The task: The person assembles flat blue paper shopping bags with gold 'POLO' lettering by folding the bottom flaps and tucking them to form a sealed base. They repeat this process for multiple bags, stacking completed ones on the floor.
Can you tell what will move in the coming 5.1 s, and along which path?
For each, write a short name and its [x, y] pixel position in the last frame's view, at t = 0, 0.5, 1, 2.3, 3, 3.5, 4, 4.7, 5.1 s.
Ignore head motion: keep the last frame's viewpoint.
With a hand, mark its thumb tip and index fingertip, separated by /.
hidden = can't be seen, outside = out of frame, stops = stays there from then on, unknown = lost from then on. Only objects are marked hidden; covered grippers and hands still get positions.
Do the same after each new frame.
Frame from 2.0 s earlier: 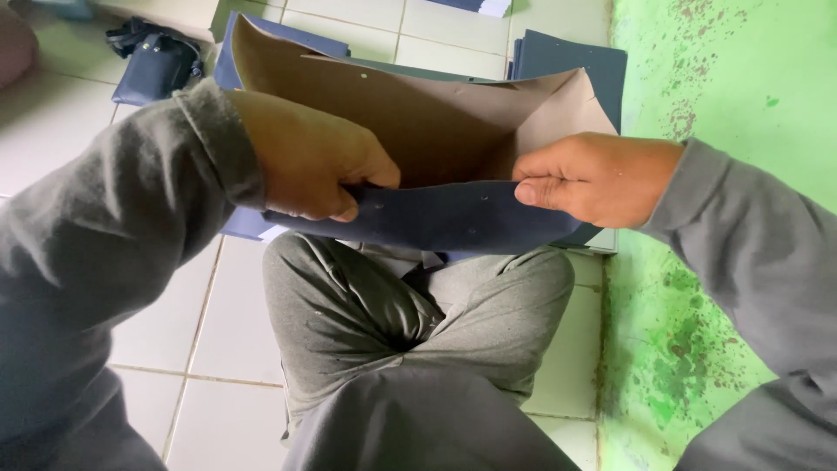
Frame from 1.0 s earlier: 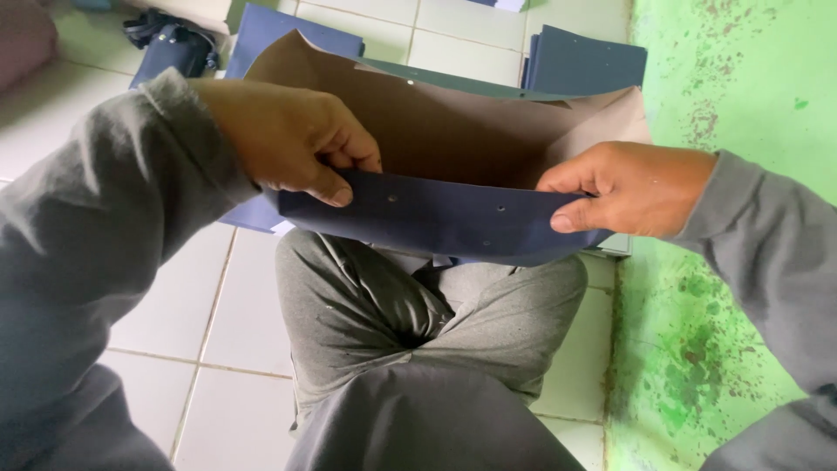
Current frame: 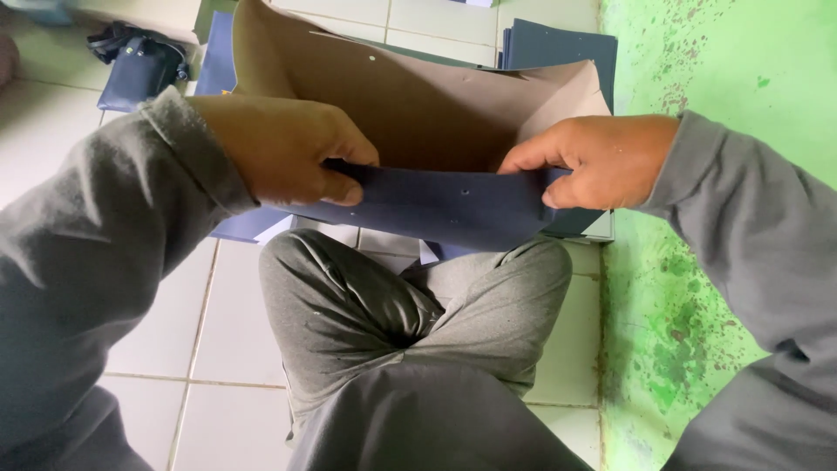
open blue POLO paper bag: [421, 137] [419, 142] [420, 124] [426, 121] [432, 106] [438, 109] [417, 98] [387, 92] [413, 111]
left hand: [342, 196]/[356, 191] [304, 189]/[345, 193] [397, 197]/[390, 123] [392, 187]/[393, 127] [431, 183]/[444, 161] [432, 178]/[439, 169] [418, 183]/[437, 168] [441, 226]/[418, 204] [387, 203]/[406, 151]
right hand: [565, 199]/[508, 196] [524, 186]/[508, 192] [516, 172]/[488, 160] [561, 171]/[520, 136] [480, 191]/[486, 181] [486, 188]/[487, 172] [514, 159]/[504, 147] [526, 104]/[508, 120] [538, 197]/[556, 193]

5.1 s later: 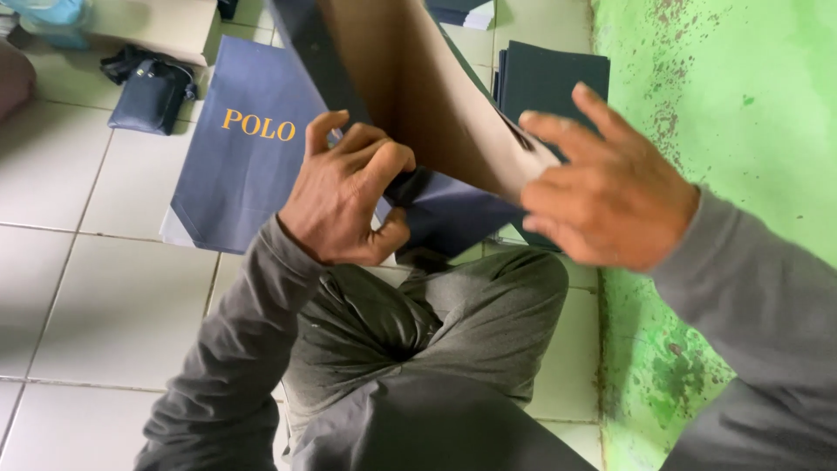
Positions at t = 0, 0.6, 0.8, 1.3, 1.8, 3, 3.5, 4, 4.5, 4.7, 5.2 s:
open blue POLO paper bag: [412, 131] [432, 138] [426, 139] [458, 138] [470, 143] [472, 138] [475, 134] [446, 139] [441, 140] [437, 140] [434, 141]
left hand: [387, 216]/[405, 168] [350, 227]/[392, 180] [347, 222]/[369, 190] [360, 200]/[427, 182] [394, 207]/[410, 206] [391, 208]/[416, 127] [392, 236]/[420, 168] [402, 241]/[393, 165] [407, 187]/[390, 180] [399, 188]/[397, 183] [399, 181]/[392, 176]
right hand: [532, 212]/[549, 207] [530, 222]/[485, 186] [508, 223]/[502, 202] [504, 201]/[516, 210] [499, 200]/[492, 206] [507, 177]/[457, 148] [454, 184]/[449, 189] [463, 184]/[481, 198] [458, 193]/[473, 206] [460, 198]/[450, 196] [466, 205]/[470, 208]

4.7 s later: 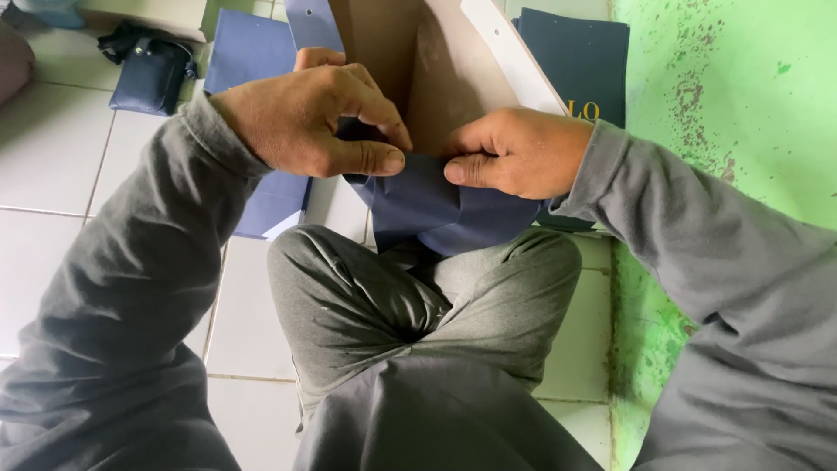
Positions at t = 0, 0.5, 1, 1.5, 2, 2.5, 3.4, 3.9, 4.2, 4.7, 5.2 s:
open blue POLO paper bag: [432, 118] [428, 119] [435, 123] [427, 124] [422, 124] [429, 125] [394, 112] [367, 113] [356, 111] [342, 103] [396, 96]
left hand: [392, 170]/[390, 165] [392, 163]/[385, 157] [411, 236]/[415, 177] [411, 225]/[415, 166] [402, 217]/[406, 165] [406, 219]/[402, 157] [392, 167]/[383, 168] [403, 207]/[364, 203] [410, 200]/[376, 189] [426, 166]/[394, 161] [405, 108]/[390, 110]
right hand: [456, 179]/[448, 177] [464, 186]/[468, 189] [468, 188]/[458, 189] [469, 175]/[451, 180] [465, 172]/[449, 147] [458, 215]/[461, 169] [448, 224]/[455, 156] [470, 224]/[467, 202] [443, 214]/[437, 156] [452, 152]/[463, 163] [502, 102]/[500, 85]

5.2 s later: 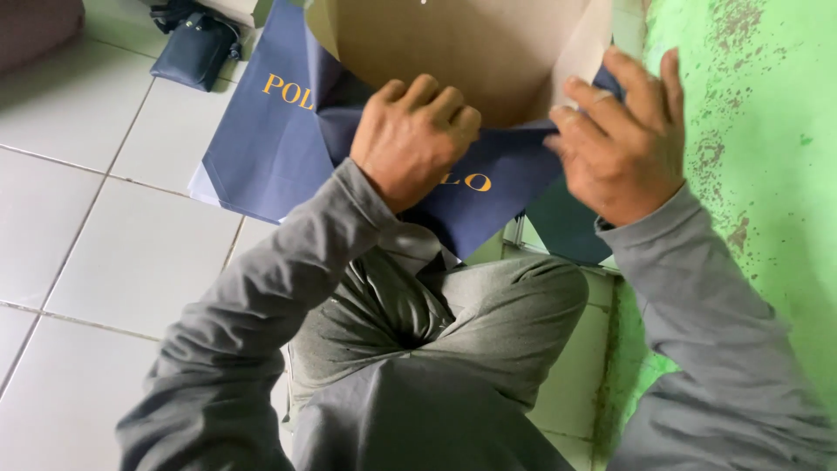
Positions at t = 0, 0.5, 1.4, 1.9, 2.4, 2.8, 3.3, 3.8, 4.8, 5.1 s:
open blue POLO paper bag: [458, 105] [493, 110] [453, 114] [502, 134] [538, 152] [524, 147] [534, 152] [529, 139] [498, 137] [494, 136]
left hand: [469, 117]/[455, 118] [323, 108]/[361, 61] [408, 153]/[403, 143] [432, 219]/[453, 193] [414, 200]/[465, 214] [406, 198]/[414, 217] [438, 202]/[432, 203] [433, 190]/[463, 174] [395, 172]/[419, 180] [424, 179]/[416, 175]
right hand: [555, 127]/[558, 111] [576, 129]/[560, 135] [564, 102]/[534, 71] [526, 228]/[536, 227] [543, 240]/[572, 239] [534, 238]/[539, 236] [523, 231]/[516, 227] [493, 215]/[495, 178] [486, 238]/[492, 194] [492, 243]/[491, 205]

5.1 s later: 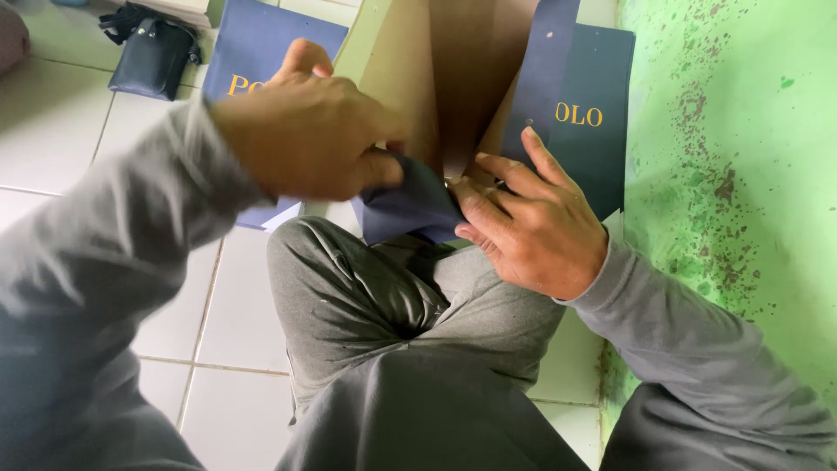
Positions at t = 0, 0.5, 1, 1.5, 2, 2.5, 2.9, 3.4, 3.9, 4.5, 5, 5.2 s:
open blue POLO paper bag: [451, 111] [463, 113] [457, 119] [437, 122] [453, 115] [439, 107] [463, 101] [478, 109] [482, 114] [484, 113] [493, 111] [506, 108]
left hand: [383, 165]/[377, 162] [403, 233]/[392, 148] [379, 200]/[409, 165] [356, 194]/[385, 164] [409, 213]/[407, 202] [417, 196]/[428, 192] [374, 177]/[389, 182] [398, 199]/[375, 197] [444, 247]/[472, 194] [439, 218]/[416, 220] [424, 190]/[464, 110] [424, 176]/[420, 105]
right hand: [462, 224]/[457, 185] [475, 215]/[471, 200] [490, 211]/[476, 181] [490, 211]/[476, 185] [479, 211]/[479, 205] [547, 174]/[502, 130] [513, 184]/[492, 152] [498, 207]/[500, 193] [494, 213]/[509, 205] [494, 214]/[509, 203] [491, 183]/[492, 173] [499, 170]/[495, 151]

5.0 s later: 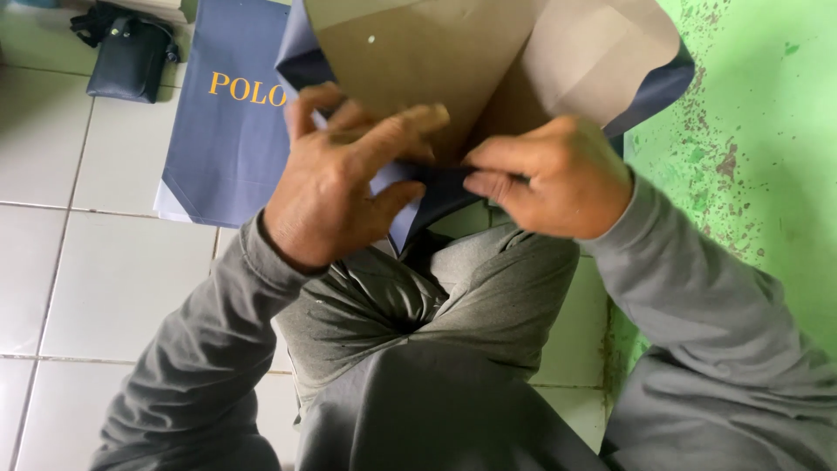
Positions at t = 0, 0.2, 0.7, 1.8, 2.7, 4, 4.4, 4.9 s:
open blue POLO paper bag: [471, 105] [485, 101] [476, 100] [469, 103] [425, 95] [384, 89] [376, 80] [383, 81]
left hand: [407, 190]/[439, 107] [406, 175]/[395, 103] [415, 175]/[390, 139] [409, 213]/[412, 211] [313, 47]/outside [351, 105]/[351, 92] [329, 78]/[325, 71] [392, 142]/[384, 127]
right hand: [474, 179]/[475, 169] [482, 165]/[477, 146] [485, 171]/[480, 156] [488, 196]/[489, 183] [535, 53]/[526, 77] [520, 124]/[508, 56] [484, 120]/[513, 46] [501, 139]/[494, 108]

